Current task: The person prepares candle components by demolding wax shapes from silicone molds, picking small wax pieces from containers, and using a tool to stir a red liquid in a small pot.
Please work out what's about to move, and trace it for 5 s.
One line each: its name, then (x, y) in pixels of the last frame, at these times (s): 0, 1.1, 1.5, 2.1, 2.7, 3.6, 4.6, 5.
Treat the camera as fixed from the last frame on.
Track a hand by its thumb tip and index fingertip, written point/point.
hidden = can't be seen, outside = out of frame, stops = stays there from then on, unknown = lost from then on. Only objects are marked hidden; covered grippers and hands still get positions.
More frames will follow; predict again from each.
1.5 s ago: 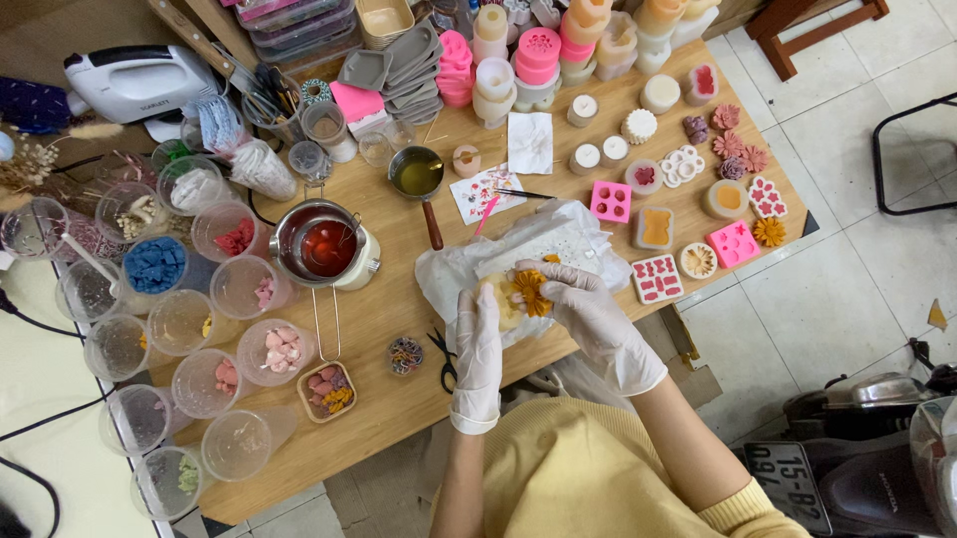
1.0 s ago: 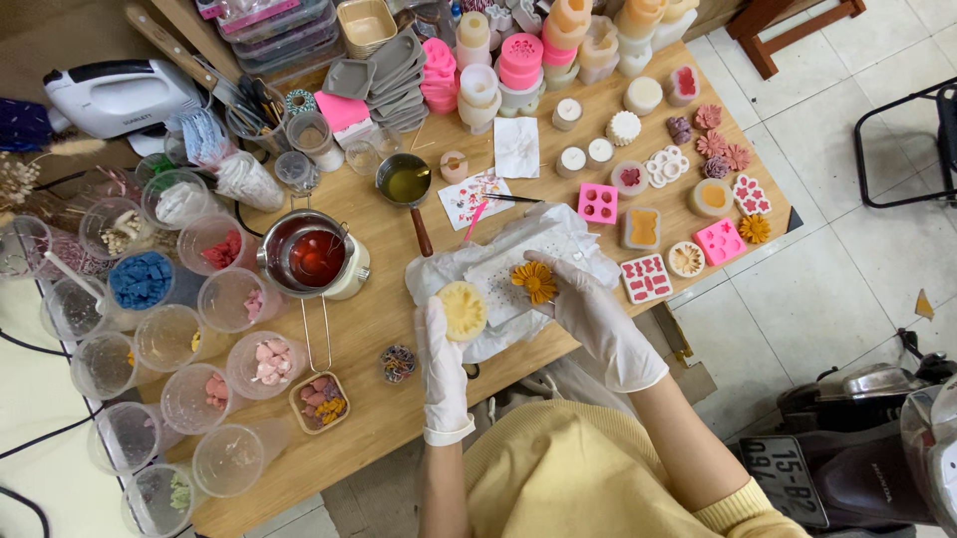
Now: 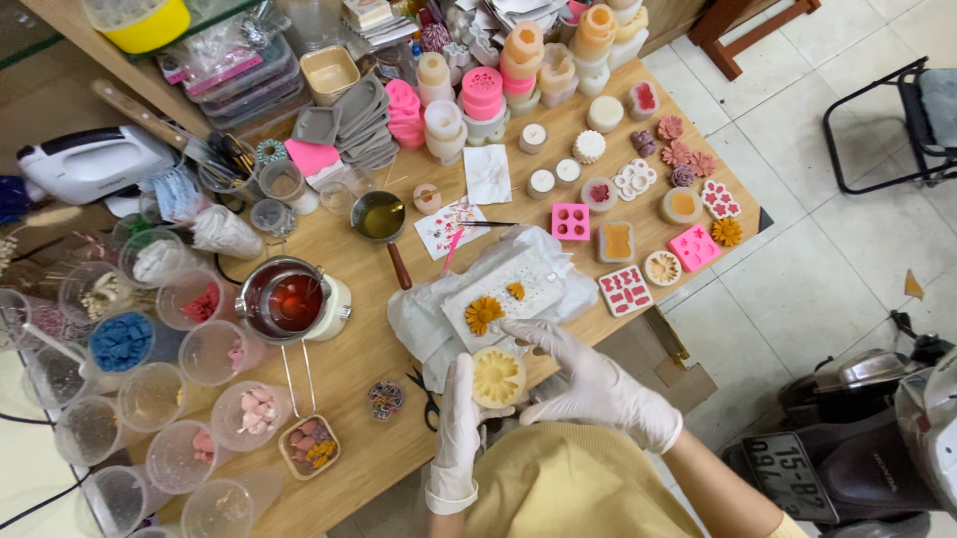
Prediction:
pale yellow round silicone flower mold: (496, 377) (640, 276) (653, 231) (640, 228) stops
orange wax flower: (483, 314) (487, 307) (486, 316) (478, 316) (418, 272) (413, 315) (422, 322) (426, 323)
small orange wax petal fragment: (516, 290) (516, 290) (516, 290) (516, 290) (483, 227) (442, 273) (452, 284) (453, 284)
left hand: (458, 364)/(482, 354) (489, 330)/(458, 285) (485, 332)/(469, 293) (465, 317)/(456, 293) (406, 281)/(396, 243) (401, 320)/(390, 280) (409, 321)/(401, 284) (413, 321)/(405, 286)
right hand: (523, 424)/(506, 328) (637, 291)/(667, 258) (655, 240)/(672, 205) (533, 302)/(538, 269) (497, 238)/(480, 222) (458, 298)/(450, 277) stops

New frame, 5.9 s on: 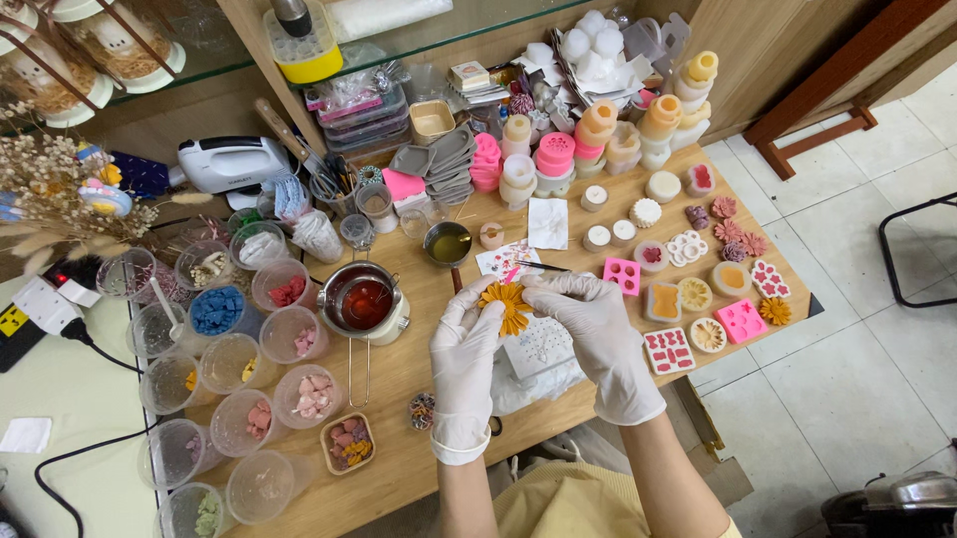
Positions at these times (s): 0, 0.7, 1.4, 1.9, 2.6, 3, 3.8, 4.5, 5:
orange wax flower: (505, 306) (507, 304) (506, 305) (500, 307) (406, 364) (171, 407) (214, 395) (240, 366) (138, 389)
left hand: (500, 310)/(492, 280) (497, 308)/(491, 281) (493, 311)/(484, 284) (454, 300)/(484, 280) (405, 356)/(394, 344) (174, 400)/(161, 398) (206, 391)/(203, 376) (223, 375)/(231, 357) (113, 403)/(119, 386)
right hand: (534, 296)/(531, 286) (534, 293)/(529, 284) (535, 307)/(526, 280) (529, 309)/(518, 282) (442, 349)/(432, 322) (414, 354)/(401, 340) (304, 352)/(296, 338) (256, 351)/(257, 361) (173, 383)/(179, 368)

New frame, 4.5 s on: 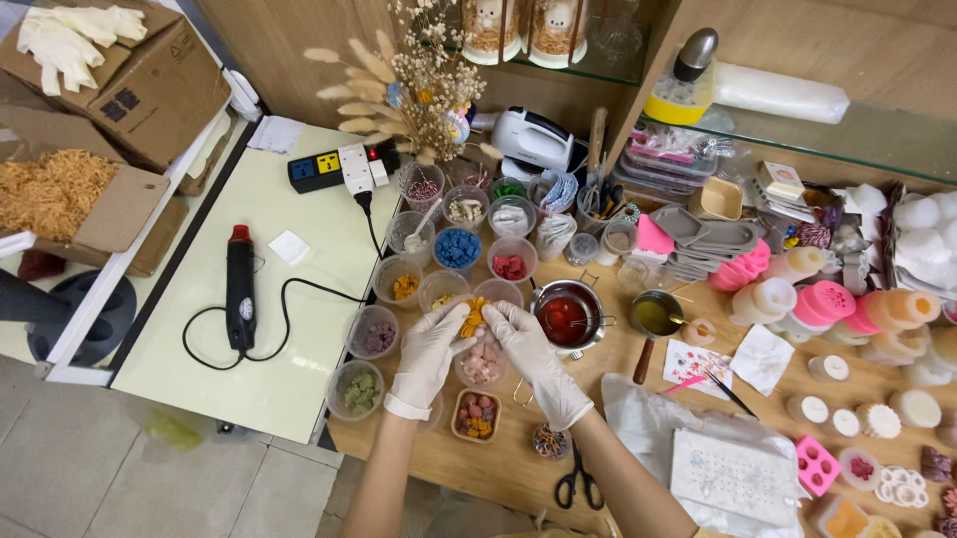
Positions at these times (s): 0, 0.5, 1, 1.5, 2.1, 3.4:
orange wax flower: (473, 315) (391, 275) (402, 278) (410, 281) stops
left hand: (458, 313)/(466, 301) (366, 270)/(373, 259) (381, 268)/(391, 266) (382, 259)/(397, 262) (398, 266)/(408, 268) (384, 269)/(397, 261)
right hand: (489, 312)/(479, 316) (407, 284)/(412, 273) (407, 273)/(406, 276) (424, 277)/(424, 278) (419, 277)/(416, 281) (420, 302)/(429, 294)

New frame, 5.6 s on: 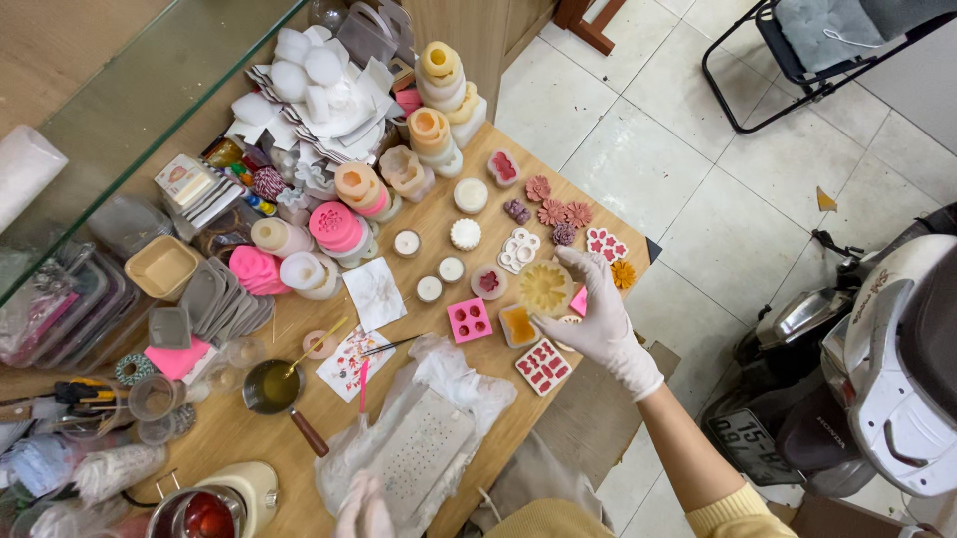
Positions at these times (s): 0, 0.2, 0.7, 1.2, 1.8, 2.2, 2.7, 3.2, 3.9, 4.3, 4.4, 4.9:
pale yellow round silicone flower mold: (546, 287) (509, 380) outside outside (405, 491) (396, 494) (397, 490) (409, 486) stops
right hand: (539, 319)/(560, 258) (510, 427)/(529, 344) outside outside (400, 534)/(395, 473) (402, 528)/(374, 484) (403, 529)/(375, 472) (377, 432)/(372, 399) (330, 517)/(323, 498) outside/(367, 537) outside outside

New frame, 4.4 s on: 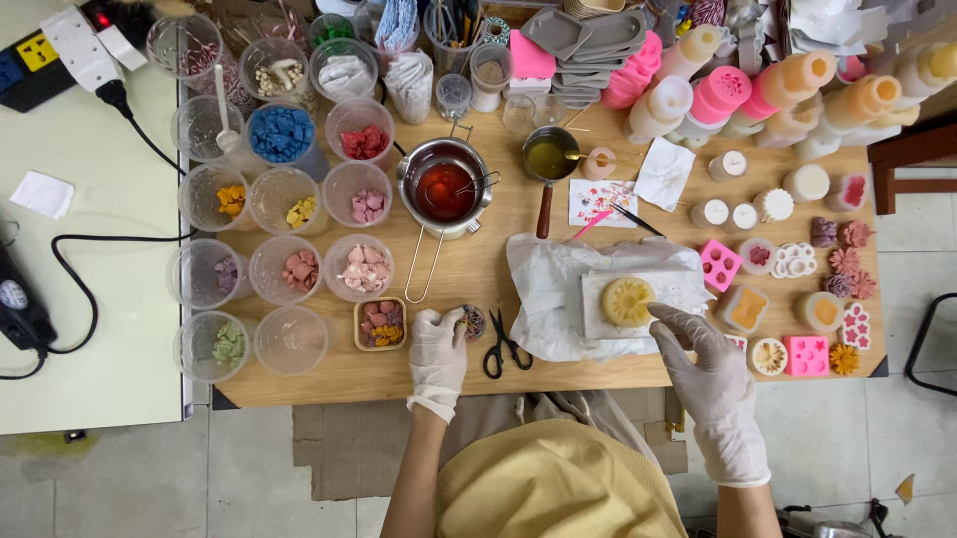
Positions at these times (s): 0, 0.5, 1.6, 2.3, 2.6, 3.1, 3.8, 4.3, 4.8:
left hand: (463, 327)/(460, 310) (457, 325)/(456, 317) (456, 336)/(462, 319) (466, 345)/(461, 324) (451, 343)/(455, 333) (453, 343)/(458, 327) (453, 342)/(461, 328) (473, 344)/(471, 336) (486, 357)/(482, 349)
right hand: (654, 332)/(658, 305) (575, 355)/(571, 336) (464, 349)/(463, 338) (477, 324)/(479, 324) (481, 321)/(485, 316) (471, 346)/(474, 336) (473, 341)/(474, 332) (477, 342)/(479, 330) (514, 300)/(495, 297)

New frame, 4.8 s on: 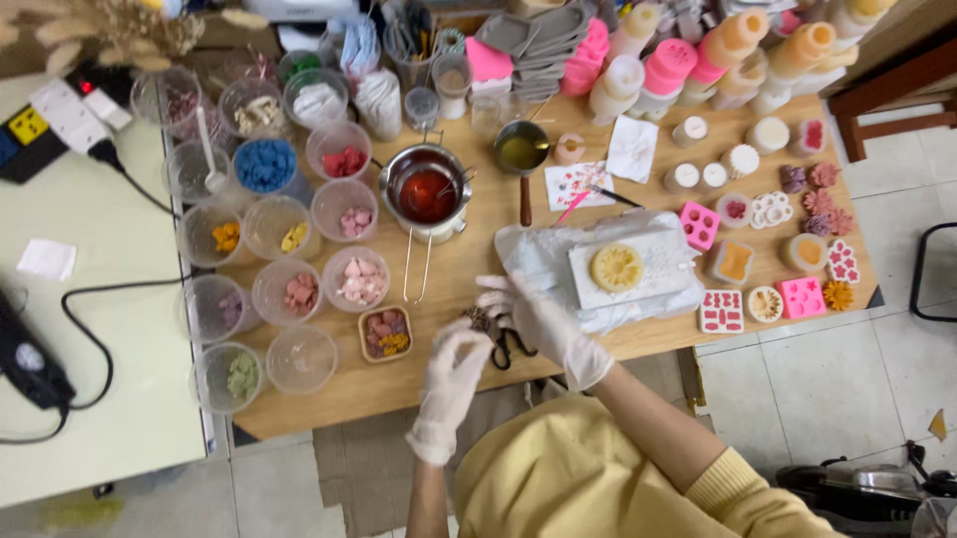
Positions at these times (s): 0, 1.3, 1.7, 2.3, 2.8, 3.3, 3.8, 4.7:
pale yellow round silicone flower mold: (616, 267) (616, 267) (616, 267) (616, 267) (615, 266) (653, 261) (685, 267) (697, 272)
left hand: (486, 350)/(482, 343) (745, 382)/(740, 382) (655, 259)/(651, 235) (699, 277)/(708, 262) (623, 265)/(606, 249) (646, 268)/(640, 248) (680, 282)/(672, 252) (709, 301)/(703, 272)
right hand: (502, 290)/(485, 292) (819, 178)/(775, 134) (691, 307)/(688, 264) (721, 298)/(730, 289) (726, 274)/(714, 269) (697, 275)/(704, 264) (727, 287)/(755, 262) (724, 292)/(760, 267)

